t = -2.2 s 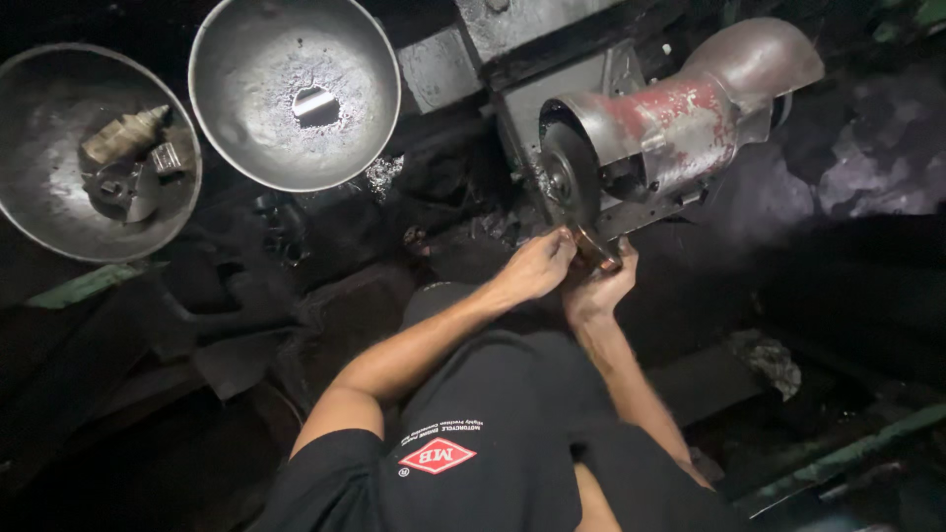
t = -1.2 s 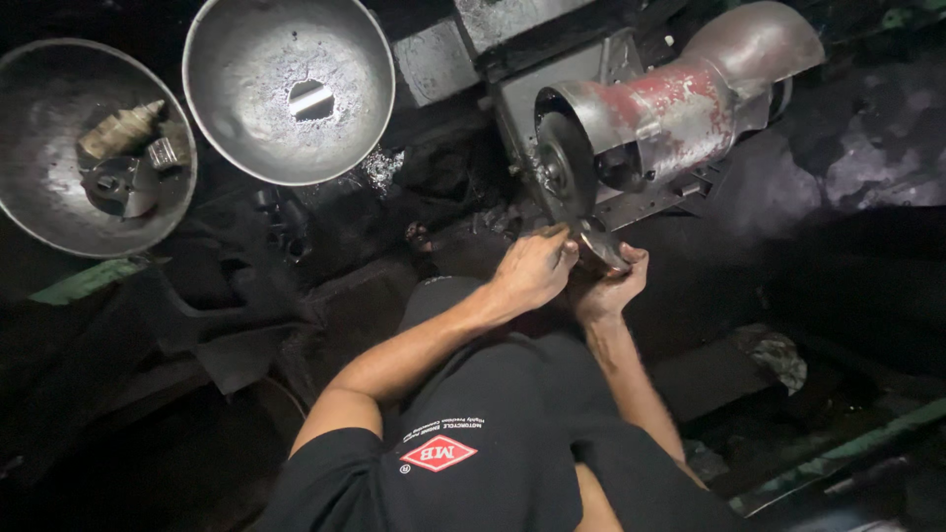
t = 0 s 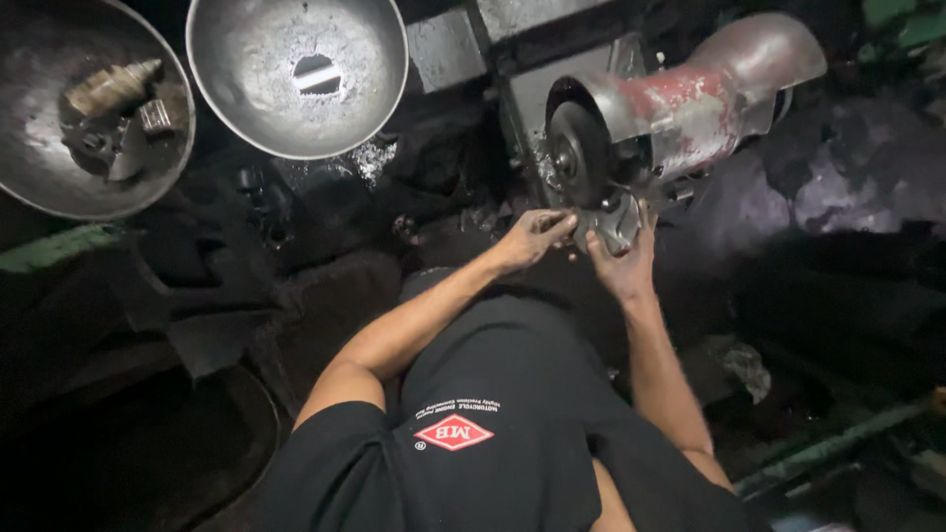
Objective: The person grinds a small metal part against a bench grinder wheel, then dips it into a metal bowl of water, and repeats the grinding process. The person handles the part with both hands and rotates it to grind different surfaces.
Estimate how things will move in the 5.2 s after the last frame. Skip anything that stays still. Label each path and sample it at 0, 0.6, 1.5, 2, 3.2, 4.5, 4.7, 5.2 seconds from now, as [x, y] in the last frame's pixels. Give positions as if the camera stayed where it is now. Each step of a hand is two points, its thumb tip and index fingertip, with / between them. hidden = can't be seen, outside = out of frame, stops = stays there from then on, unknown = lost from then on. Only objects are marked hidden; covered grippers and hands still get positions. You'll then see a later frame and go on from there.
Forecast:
round metal crank disc with shaft: [608, 223] [562, 276] [557, 237] [552, 241] [543, 248] [548, 230] [561, 231] [576, 217]
left hand: [573, 221]/[582, 228] [537, 288]/[561, 253] [533, 256]/[540, 232] [536, 261]/[547, 237] [509, 272]/[528, 237] [534, 225]/[529, 249] [542, 232]/[537, 243] [552, 221]/[552, 226]
right hand: [587, 237]/[620, 202] [611, 237]/[549, 245] [570, 235]/[571, 232] [580, 234]/[580, 235] [567, 245]/[543, 250] [562, 224]/[546, 239] [576, 231]/[563, 245] [600, 204]/[586, 228]

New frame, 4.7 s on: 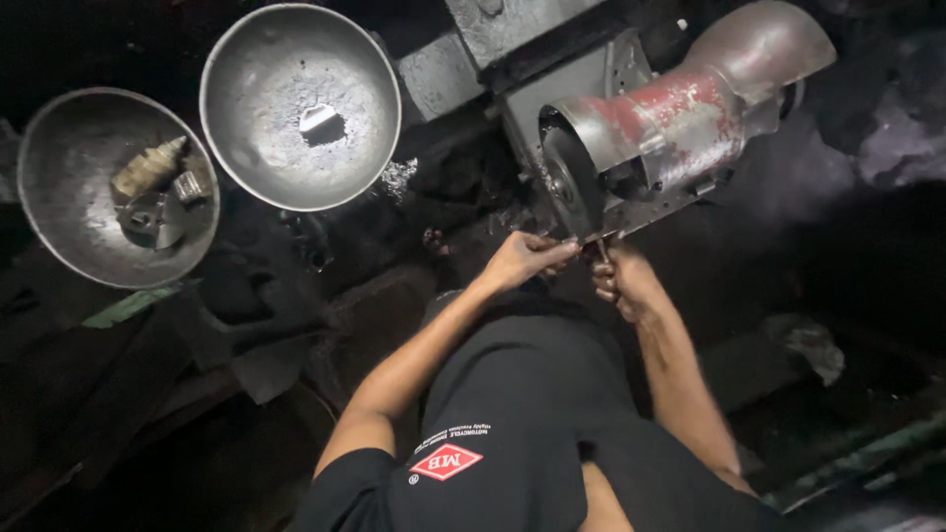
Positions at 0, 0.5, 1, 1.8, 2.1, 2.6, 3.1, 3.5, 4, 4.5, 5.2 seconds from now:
round metal crank disc with shaft: [590, 241] [605, 224] [592, 223] [570, 231] [577, 215] [583, 220] [577, 221] [618, 244] [568, 231] [571, 220] [583, 228]
left hand: [570, 247]/[567, 256] [579, 233]/[580, 236] [569, 226]/[579, 233] [549, 250]/[559, 239] [554, 234]/[565, 237] [559, 224]/[566, 246] [558, 213]/[559, 240] [591, 269]/[584, 246] [568, 246]/[566, 223] [582, 226]/[580, 205] [595, 234]/[582, 222]
right hand: [606, 237]/[595, 254] [627, 207]/[616, 234] [614, 206]/[602, 235] [591, 233]/[585, 252] [594, 225]/[597, 240] [596, 217]/[589, 244] [597, 218]/[582, 242] [634, 248]/[618, 274] [595, 235]/[582, 257] [597, 222]/[593, 251] [606, 235]/[596, 258]

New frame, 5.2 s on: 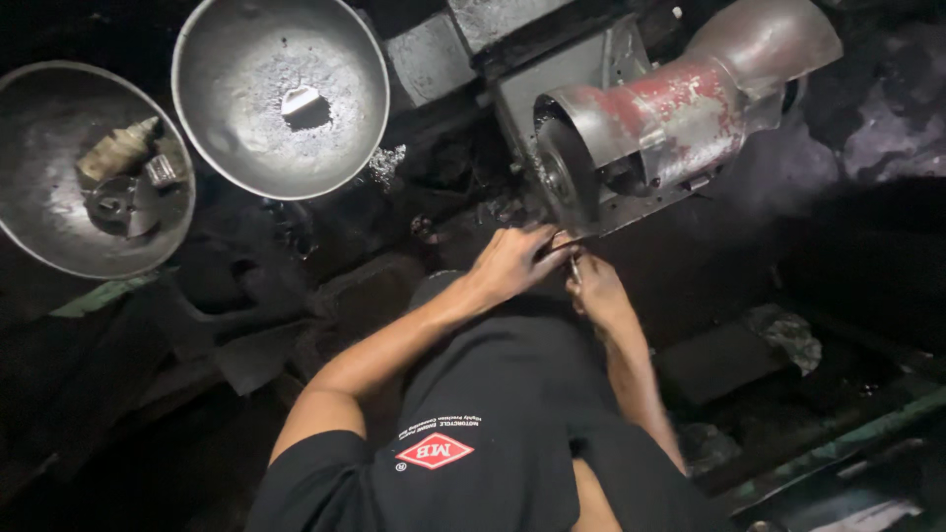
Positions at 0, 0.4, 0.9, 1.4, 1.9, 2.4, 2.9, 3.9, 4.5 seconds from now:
round metal crank disc with shaft: [559, 244] [553, 247] [541, 222] [539, 226] [558, 235] [536, 231] [525, 231] [525, 240] [514, 226]
left hand: [568, 253]/[557, 240] [547, 271]/[550, 240] [537, 241]/[534, 220] [541, 237]/[534, 224] [548, 249]/[549, 226] [519, 260]/[523, 233] [521, 244]/[522, 223] [496, 265]/[505, 234] [508, 240]/[513, 224]
right hand: [583, 251]/[572, 273] [581, 251]/[569, 276] [568, 227]/[555, 249] [568, 235]/[552, 257] [577, 248]/[558, 269] [557, 244]/[544, 265] [551, 235]/[539, 259] [537, 252]/[531, 277] [540, 232]/[522, 255]

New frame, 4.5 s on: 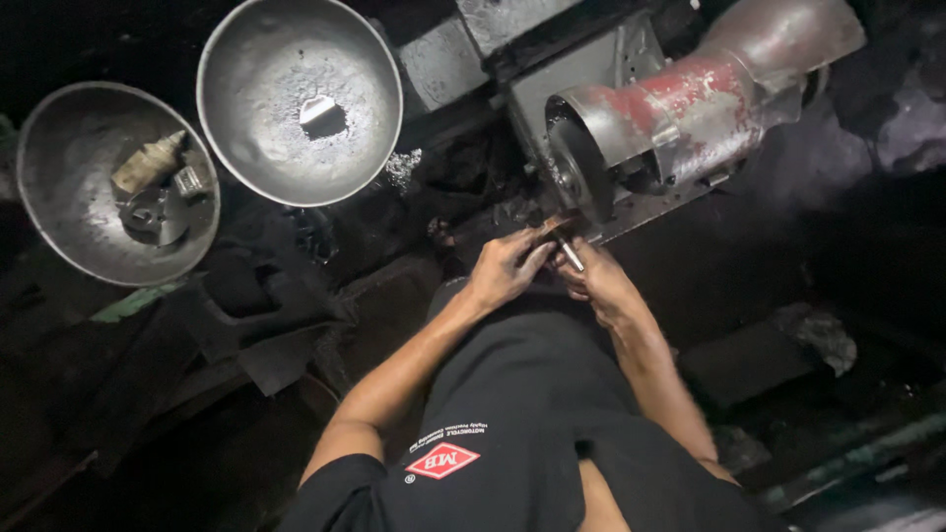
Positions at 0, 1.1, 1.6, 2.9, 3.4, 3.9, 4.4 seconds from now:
round metal crank disc with shaft: [551, 232] [557, 229] [563, 234] [557, 230] [561, 226] [571, 225] [571, 229]
left hand: [548, 249]/[552, 232] [562, 237]/[561, 224] [570, 235]/[560, 236] [552, 247]/[548, 235] [563, 237]/[554, 234] [574, 234]/[564, 230] [577, 235]/[573, 226]
right hand: [578, 237]/[560, 260] [584, 237]/[570, 259] [586, 241]/[573, 261] [585, 235]/[572, 260] [589, 233]/[574, 258] [591, 234]/[582, 259] [592, 239]/[589, 267]

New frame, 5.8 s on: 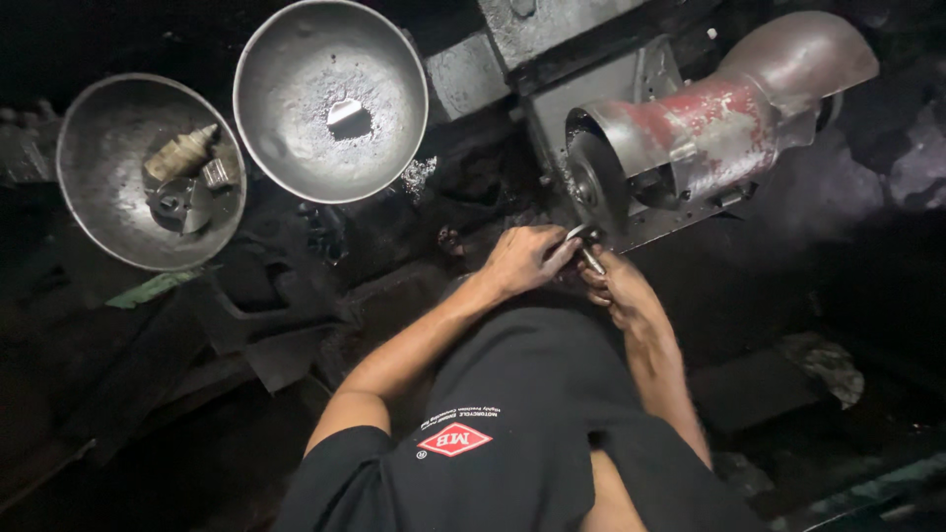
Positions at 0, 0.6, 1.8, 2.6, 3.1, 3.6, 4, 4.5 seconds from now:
round metal crank disc with shaft: [575, 238] [576, 243] [570, 236] [594, 240] [580, 243] [582, 240] [594, 246] [576, 241]
left hand: [575, 245]/[561, 248] [584, 245]/[574, 240] [573, 244]/[569, 230] [585, 259]/[581, 236] [572, 260]/[569, 241] [584, 252]/[577, 237] [594, 256]/[592, 239] [568, 261]/[566, 242]
right hand: [596, 247]/[583, 268] [596, 255]/[589, 273] [593, 247]/[579, 269] [602, 260]/[599, 286] [602, 250]/[586, 274] [605, 250]/[591, 275] [615, 255]/[599, 284] [596, 255]/[586, 279]

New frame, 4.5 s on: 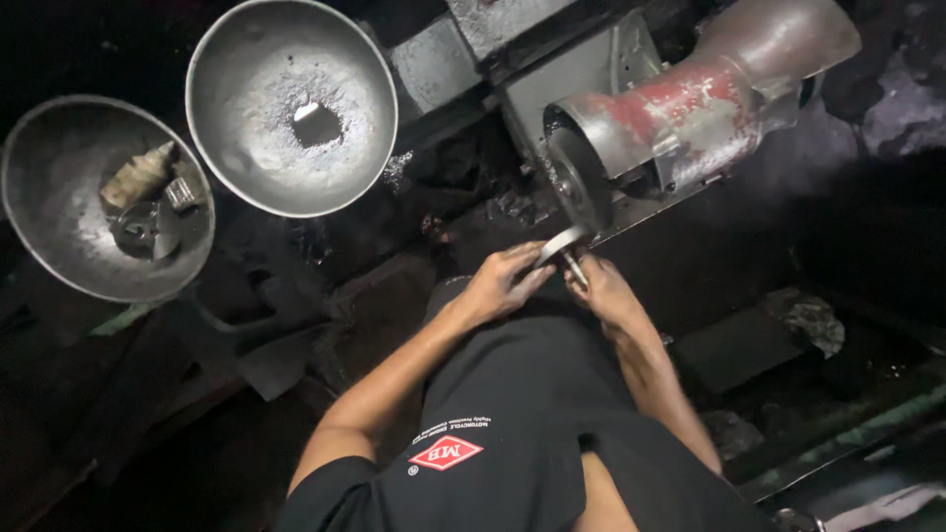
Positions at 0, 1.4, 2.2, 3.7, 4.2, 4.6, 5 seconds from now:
left hand: [552, 271]/[549, 251] [551, 276]/[555, 245] [567, 237]/[542, 247] [559, 239]/[545, 233] [547, 272]/[543, 248] [557, 247]/[542, 243] [565, 246]/[553, 236]
right hand: [582, 255]/[573, 279] [574, 258]/[566, 280] [579, 240]/[570, 267] [566, 246]/[566, 267] [571, 251]/[560, 263] [577, 243]/[569, 259] [581, 249]/[563, 268]

